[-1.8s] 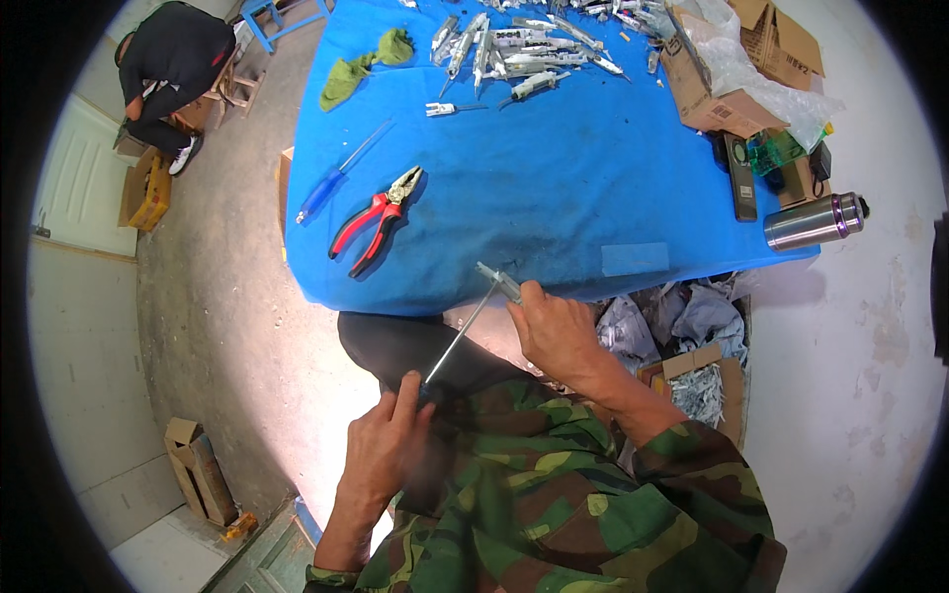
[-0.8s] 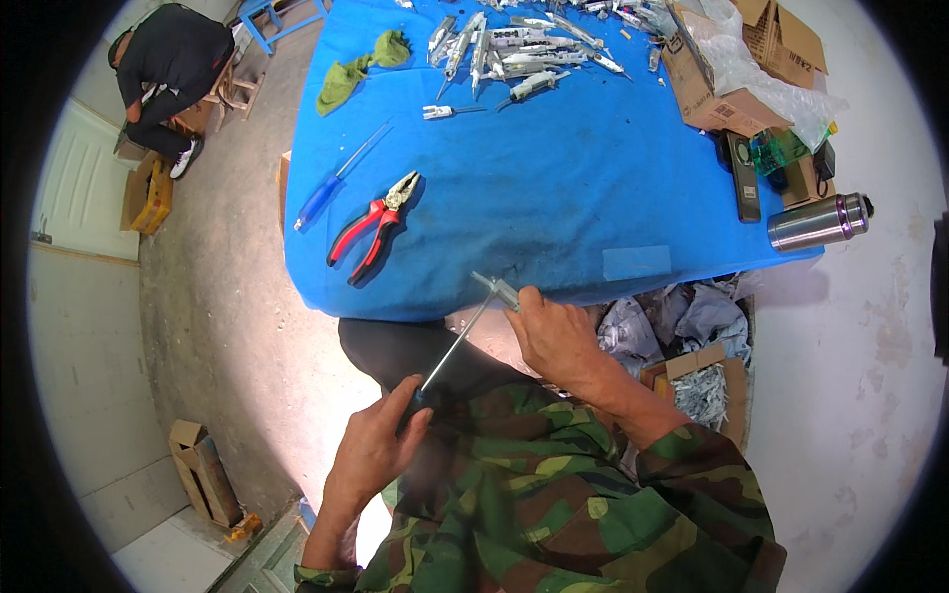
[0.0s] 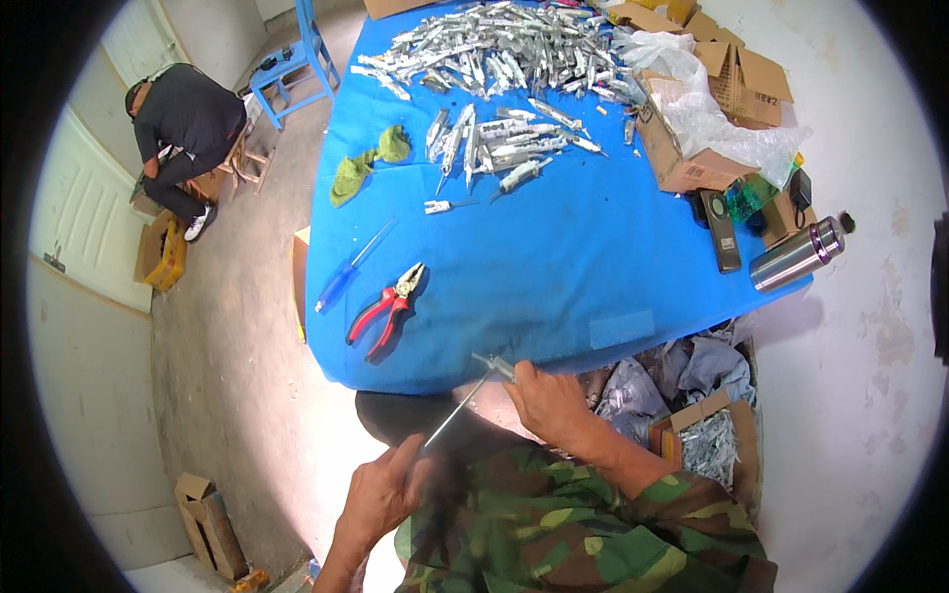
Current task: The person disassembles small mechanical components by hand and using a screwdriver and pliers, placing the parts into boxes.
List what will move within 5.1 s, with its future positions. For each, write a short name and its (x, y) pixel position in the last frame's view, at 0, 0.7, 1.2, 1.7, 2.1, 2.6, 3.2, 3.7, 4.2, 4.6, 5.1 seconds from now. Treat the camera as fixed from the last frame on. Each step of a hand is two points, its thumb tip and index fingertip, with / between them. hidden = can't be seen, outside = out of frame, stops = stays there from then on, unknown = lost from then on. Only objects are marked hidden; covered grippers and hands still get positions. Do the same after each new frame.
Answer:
left hand: (429, 464)/(419, 441) (427, 456)/(418, 450) (427, 452)/(425, 457) (424, 452)/(417, 447) (428, 458)/(416, 446) (426, 452)/(417, 448) (428, 443)/(434, 460) (428, 444)/(436, 461) (426, 452)/(411, 441) (415, 446)/(404, 437) (411, 450)/(397, 441)

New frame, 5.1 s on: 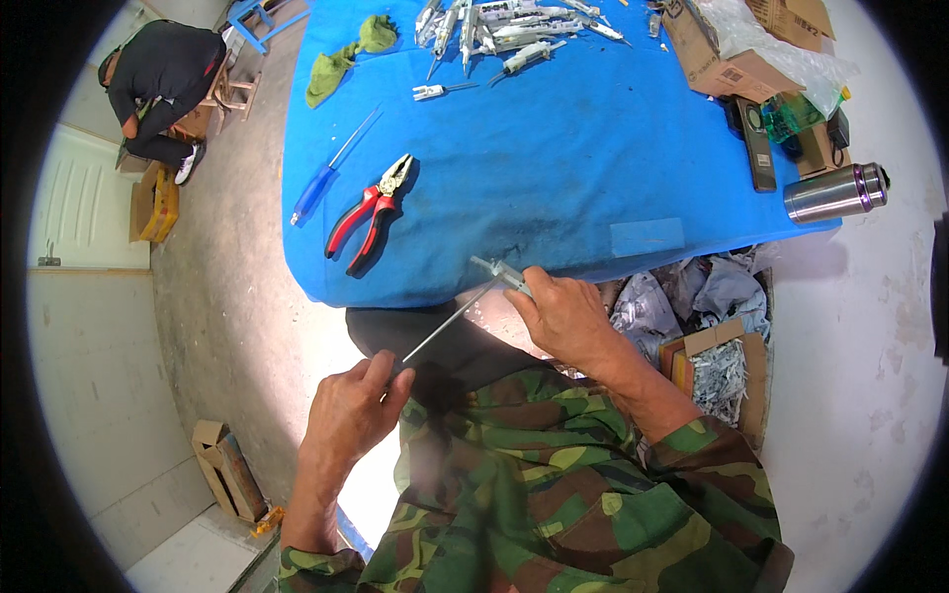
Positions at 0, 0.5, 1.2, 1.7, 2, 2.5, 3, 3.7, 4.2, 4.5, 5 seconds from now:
teal-handled screwdriver: (411, 354) (417, 359) (414, 367) (417, 366) (419, 361) (421, 358) (428, 349) (432, 349) (437, 357) (416, 364) (467, 386)
small metal motor mechanism: (513, 279) (511, 282) (511, 280) (512, 281) (513, 279) (515, 279) (520, 277) (517, 277) (534, 271) (556, 279) (573, 268)
left hand: (403, 377)/(387, 367) (414, 369)/(402, 372) (411, 385)/(401, 377) (415, 376)/(406, 383) (418, 375)/(409, 376) (418, 374)/(407, 368) (427, 361)/(419, 356) (433, 360)/(423, 354) (435, 371)/(426, 360) (417, 381)/(411, 374) (467, 411)/(459, 401)
right hand: (508, 296)/(534, 296) (507, 298)/(530, 292) (507, 298)/(530, 294) (507, 298)/(530, 297) (508, 297)/(532, 295) (509, 296)/(533, 293) (512, 293)/(532, 293) (510, 296)/(524, 315) (547, 269)/(520, 285) (563, 272)/(542, 268) (578, 270)/(584, 259)

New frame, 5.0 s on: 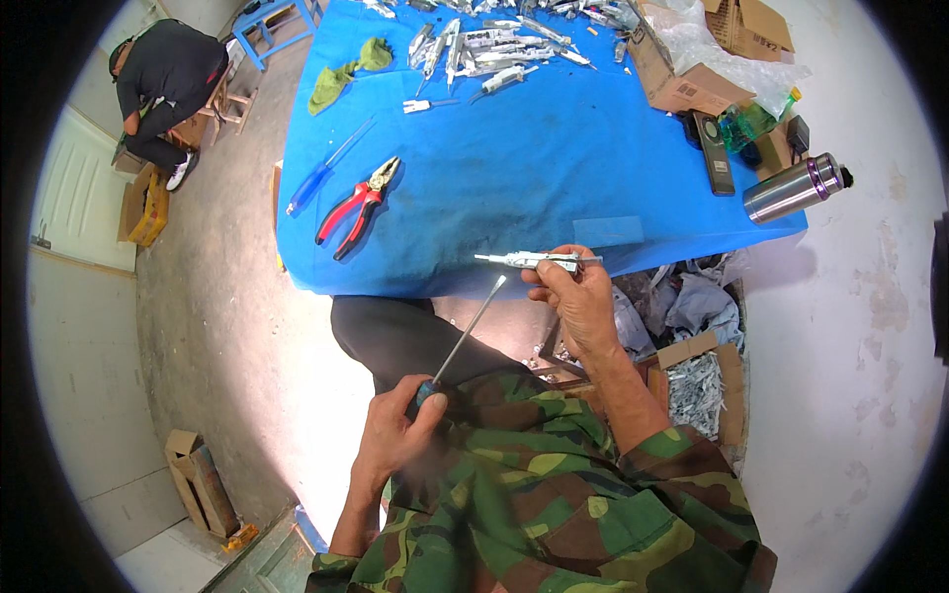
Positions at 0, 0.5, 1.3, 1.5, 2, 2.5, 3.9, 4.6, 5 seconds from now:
teal-handled screwdriver: (440, 372) (445, 365) (440, 360) (444, 363) (438, 358) (442, 361) (420, 333) (438, 342) (440, 342)
small metal motor mechanism: (540, 261) (531, 265) (525, 270) (525, 271) (523, 271) (521, 270) (522, 252) (511, 251) (510, 253)
left hand: (441, 396)/(433, 389) (446, 385)/(439, 377) (441, 382)/(434, 371) (446, 386)/(436, 374) (440, 383)/(429, 373) (443, 380)/(440, 384) (419, 368)/(405, 342) (437, 377)/(419, 342) (435, 379)/(428, 345)
right hand: (544, 261)/(550, 253) (534, 265)/(541, 265) (526, 271)/(533, 271) (525, 271)/(530, 272) (520, 273)/(526, 274) (519, 274)/(526, 273) (525, 260)/(530, 248) stops

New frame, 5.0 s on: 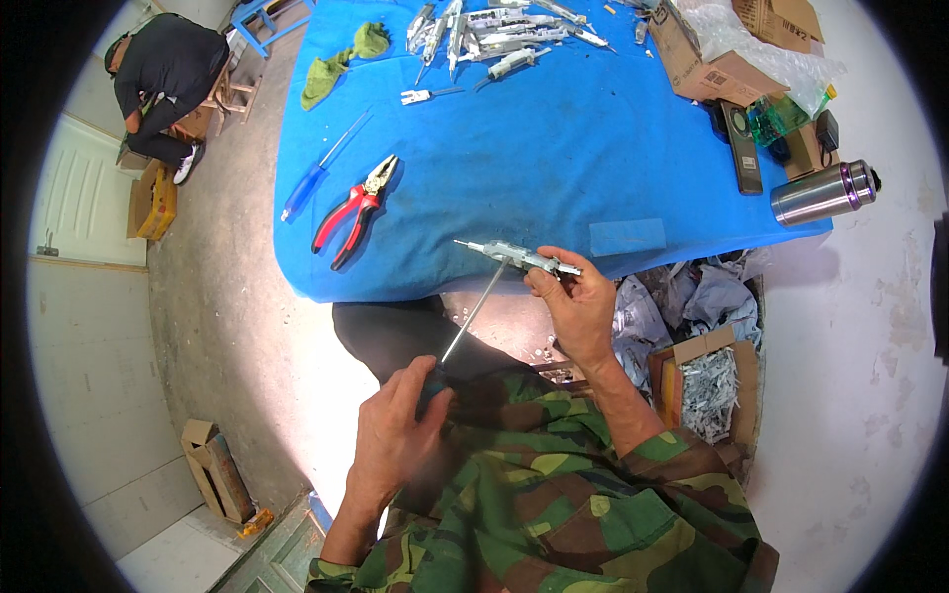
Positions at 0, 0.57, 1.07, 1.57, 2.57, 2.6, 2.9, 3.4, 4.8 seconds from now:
teal-handled screwdriver: (443, 359) (413, 343) (400, 305) (431, 339) (431, 295) (434, 293) (419, 232) (431, 190) (431, 190)
small metal motor mechanism: (520, 258) (515, 263) (517, 259) (524, 253) (545, 209) (549, 206) (567, 193) (551, 193) (532, 252)
left hand: (440, 394)/(432, 361) (400, 383)/(401, 340) (375, 338)/(379, 306) (421, 376)/(414, 339) (424, 321)/(410, 298) (429, 322)/(412, 295) (412, 265)/(402, 245) (491, 221)/(481, 177) (489, 258)/(488, 253)
right hand: (533, 272)/(538, 251) (528, 283)/(535, 256) (531, 279)/(537, 247) (537, 257)/(550, 241) (565, 208)/(572, 192) (570, 203)/(576, 189) (581, 188)/(595, 176) (559, 197)/(572, 173) (540, 240)/(534, 219)

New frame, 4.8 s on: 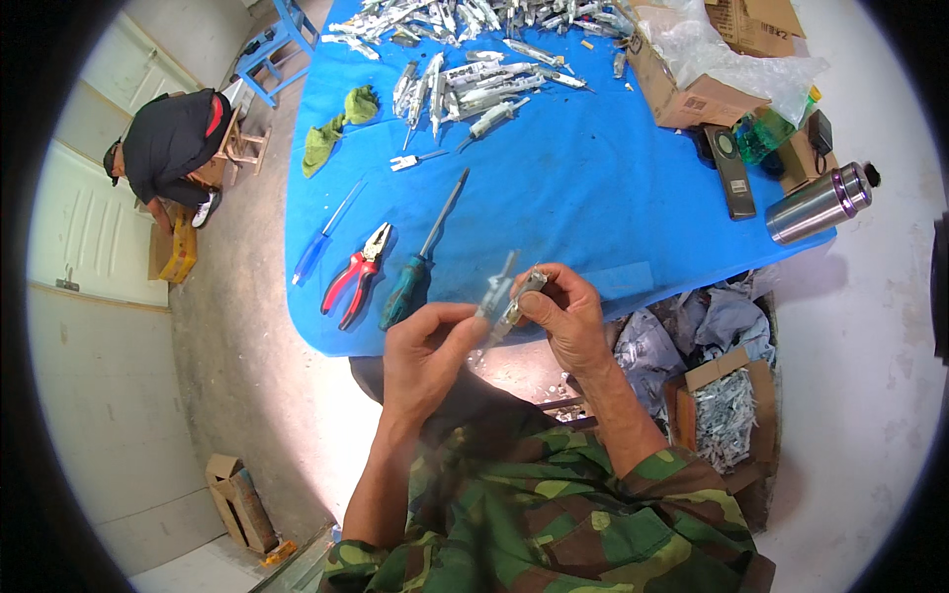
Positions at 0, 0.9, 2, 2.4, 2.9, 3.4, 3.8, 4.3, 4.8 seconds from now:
small metal motor mechanism: (515, 308) (513, 328) (497, 334) (507, 356) (487, 370) (475, 376) (477, 389) (469, 403) (473, 400)
gray plastic component housing: (495, 294) (359, 264) hidden hidden hidden hidden hidden hidden hidden
left hand: (472, 319)/(474, 312) (344, 275)/(353, 270) (480, 358)/(472, 322) (436, 372)/(431, 354) (457, 392)/(450, 374) (454, 393)/(448, 378) (442, 392)/(437, 374) (436, 388)/(441, 388) (444, 403)/(437, 384)
right hand: (521, 297)/(516, 276) (503, 329)/(506, 319) (495, 322)/(489, 308) (509, 351)/(489, 327) (495, 375)/(474, 353) (488, 374)/(459, 357) (483, 374)/(456, 369) (475, 384)/(455, 386) (479, 372)/(455, 381)

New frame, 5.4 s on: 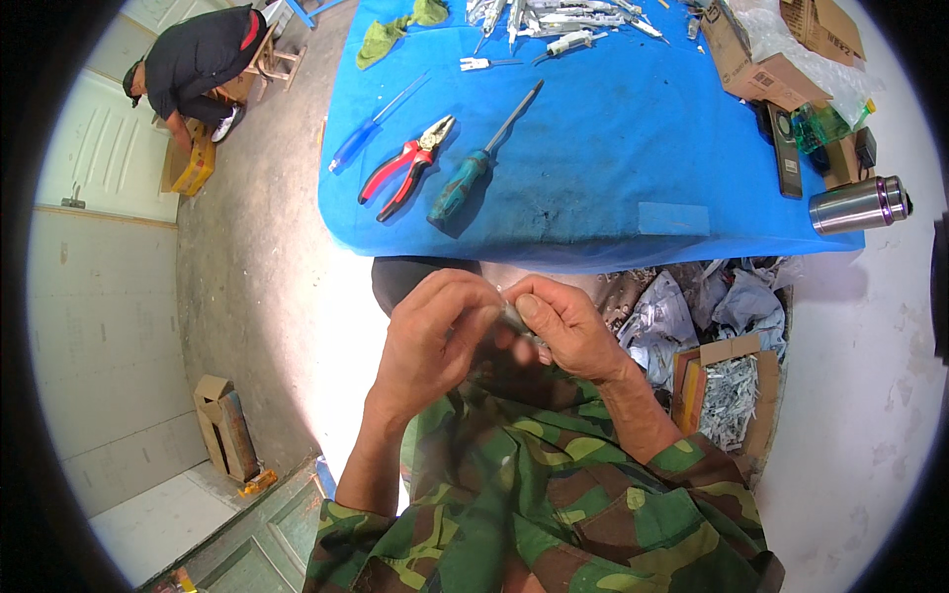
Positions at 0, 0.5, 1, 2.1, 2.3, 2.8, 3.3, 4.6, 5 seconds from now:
small metal motor mechanism: (519, 320) (508, 314) (492, 319) (464, 333) (463, 331) (515, 314) (495, 318) (448, 333) (453, 334)
left hand: (488, 312)/(490, 304) (483, 326)/(495, 303) (470, 324)/(479, 309) (445, 331)/(442, 328) (443, 330)/(443, 326) (421, 339)/(421, 331) (334, 336)/(333, 329) (439, 345)/(432, 322) (440, 352)/(437, 330)
right hand: (520, 303)/(498, 309) (512, 315)/(500, 308) (493, 322)/(485, 318) (465, 338)/(461, 331) (466, 333)/(460, 327) (509, 294)/(490, 296) (498, 315)/(482, 298) (455, 344)/(444, 317) (456, 344)/(446, 321)

